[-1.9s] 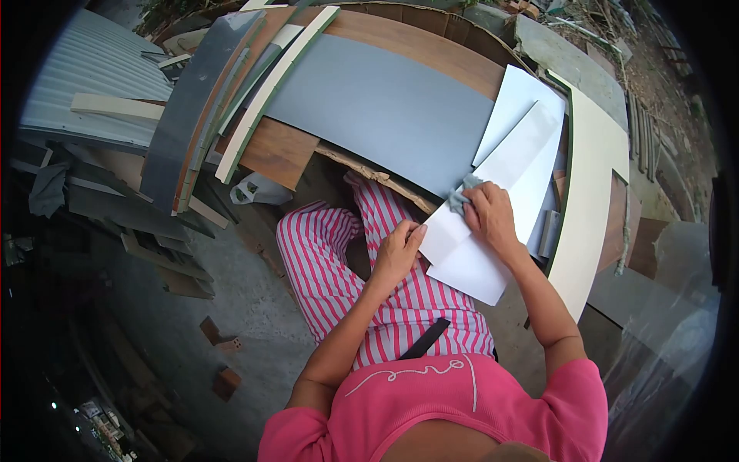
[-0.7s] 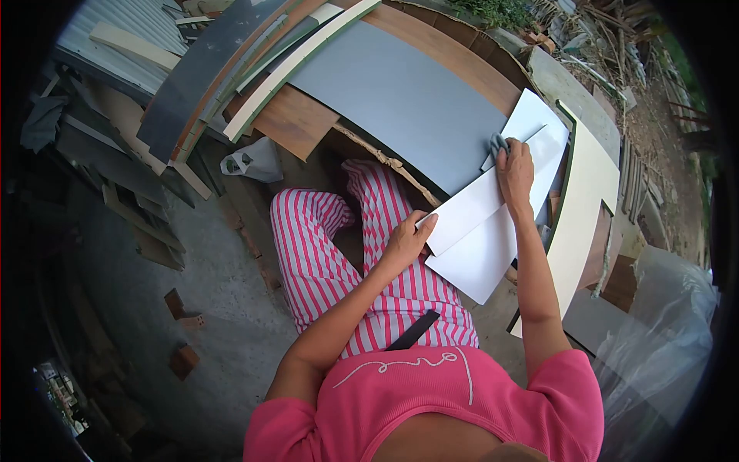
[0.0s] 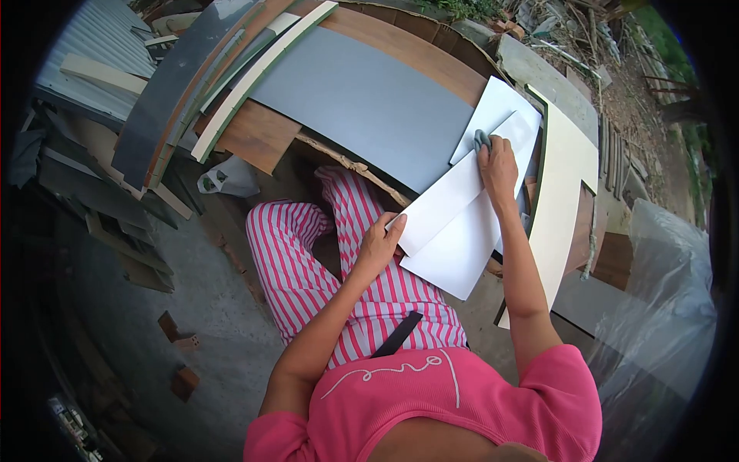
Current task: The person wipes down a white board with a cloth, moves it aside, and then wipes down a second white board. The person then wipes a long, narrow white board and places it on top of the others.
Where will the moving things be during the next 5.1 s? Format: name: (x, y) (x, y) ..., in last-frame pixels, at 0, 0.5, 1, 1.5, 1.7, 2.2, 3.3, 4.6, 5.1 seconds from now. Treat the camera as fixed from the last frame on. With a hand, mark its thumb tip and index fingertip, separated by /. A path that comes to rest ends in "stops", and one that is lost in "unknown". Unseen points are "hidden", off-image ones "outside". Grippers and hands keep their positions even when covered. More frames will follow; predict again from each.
grey-blue cloth: (482, 141) (532, 126) (441, 162) (439, 163) (432, 186) (444, 163) (506, 130) (425, 205) (458, 157)
right hand: (483, 150)/(489, 144) (526, 131)/(530, 131) (452, 165)/(454, 154) (446, 170)/(451, 158) (444, 184)/(446, 172) (451, 170)/(456, 159) (505, 137)/(511, 132) (437, 209)/(434, 192) (464, 167)/(466, 152)

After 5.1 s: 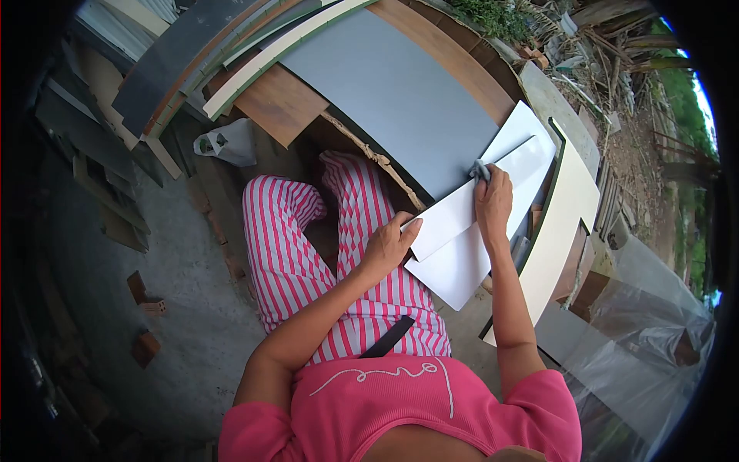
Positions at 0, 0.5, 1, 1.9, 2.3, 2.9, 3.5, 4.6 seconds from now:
grey-blue cloth: (480, 172) (533, 140) (484, 174) (504, 145) (516, 184) (443, 239) (465, 177) (520, 160)
right hand: (484, 183)/(489, 169) (526, 147)/(536, 137) (488, 192)/(494, 163) (511, 148)/(516, 154) (533, 175)/(533, 179) (456, 239)/(456, 225) (471, 176)/(476, 170) (523, 160)/(530, 156)

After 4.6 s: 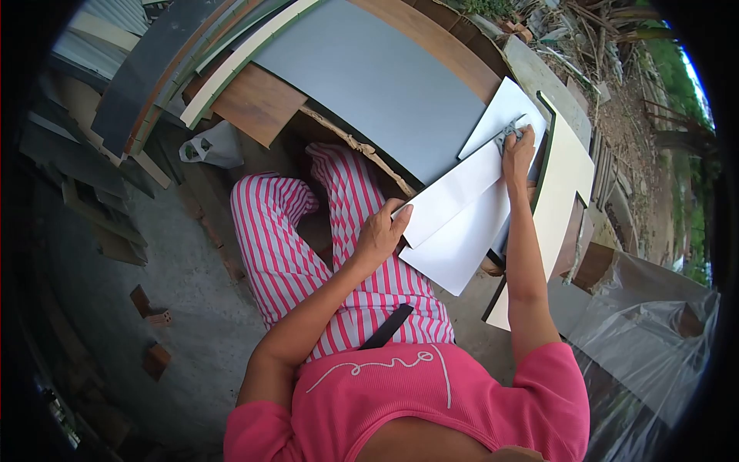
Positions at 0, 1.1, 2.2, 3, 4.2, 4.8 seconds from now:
grey-blue cloth: (509, 136) (497, 136) (468, 150) (479, 154) (507, 131) (530, 116)
right hand: (512, 136)/(519, 131) (498, 146)/(508, 124) (474, 158)/(479, 133) (482, 160)/(494, 137) (506, 139)/(518, 121) (529, 118)/(539, 109)

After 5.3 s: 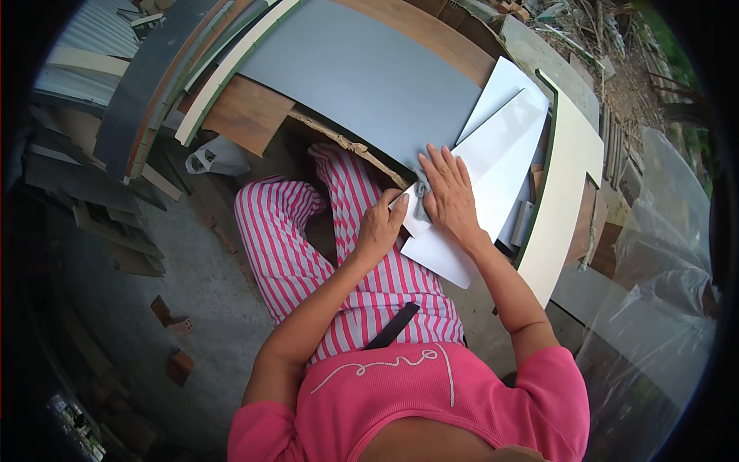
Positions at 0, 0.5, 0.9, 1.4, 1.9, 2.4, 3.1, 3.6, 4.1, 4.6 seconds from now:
grey-blue cloth: (423, 191) (487, 114) (506, 103) (446, 170) (527, 95) (458, 149) (421, 173) (489, 108) (521, 91) (416, 191)
right hand: (438, 182)/(433, 148) (486, 123)/(497, 101) (504, 110)/(514, 92) (451, 177)/(461, 146) (527, 94)/(539, 90) (465, 152)/(476, 125) (431, 175)/(435, 143) (490, 114)/(501, 96) (517, 92)/(529, 83) (424, 185)/(432, 154)

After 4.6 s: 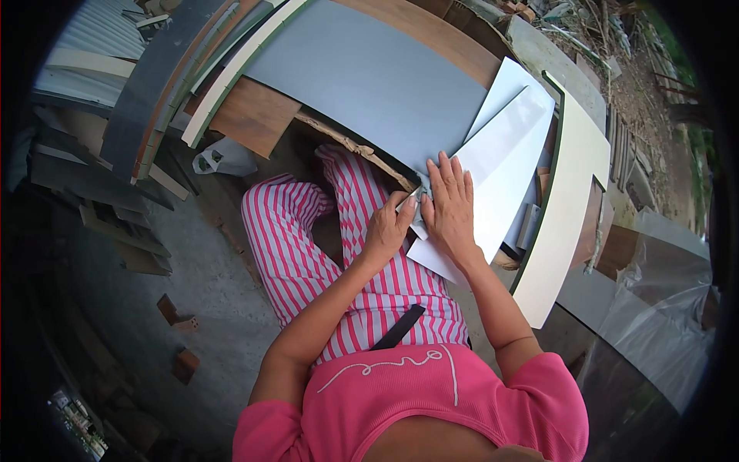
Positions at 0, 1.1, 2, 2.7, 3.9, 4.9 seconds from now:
grey-blue cloth: (423, 193) (515, 87) (520, 93) (526, 92) (418, 199) (470, 131)
right hand: (431, 188)/(438, 156) (514, 81)/(526, 72) (518, 92)/(531, 84) (525, 93)/(537, 84) (429, 193)/(429, 159) (472, 132)/(480, 109)

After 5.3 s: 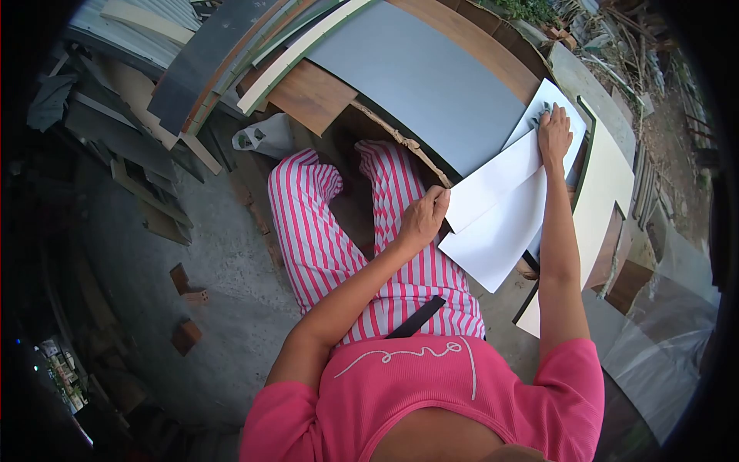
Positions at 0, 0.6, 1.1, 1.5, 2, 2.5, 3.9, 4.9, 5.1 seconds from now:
grey-blue cloth: (544, 114) (474, 173) (552, 113) (488, 151) (554, 111) (539, 108) (490, 198) (482, 201) (480, 201)
right hand: (546, 114)/(556, 103) (486, 171)/(487, 143) (551, 116)/(560, 106) (499, 153)/(504, 127) (535, 130)/(542, 118) (545, 102)/(563, 93) (477, 209)/(466, 179) (558, 143)/(564, 126) (559, 135)/(565, 120)

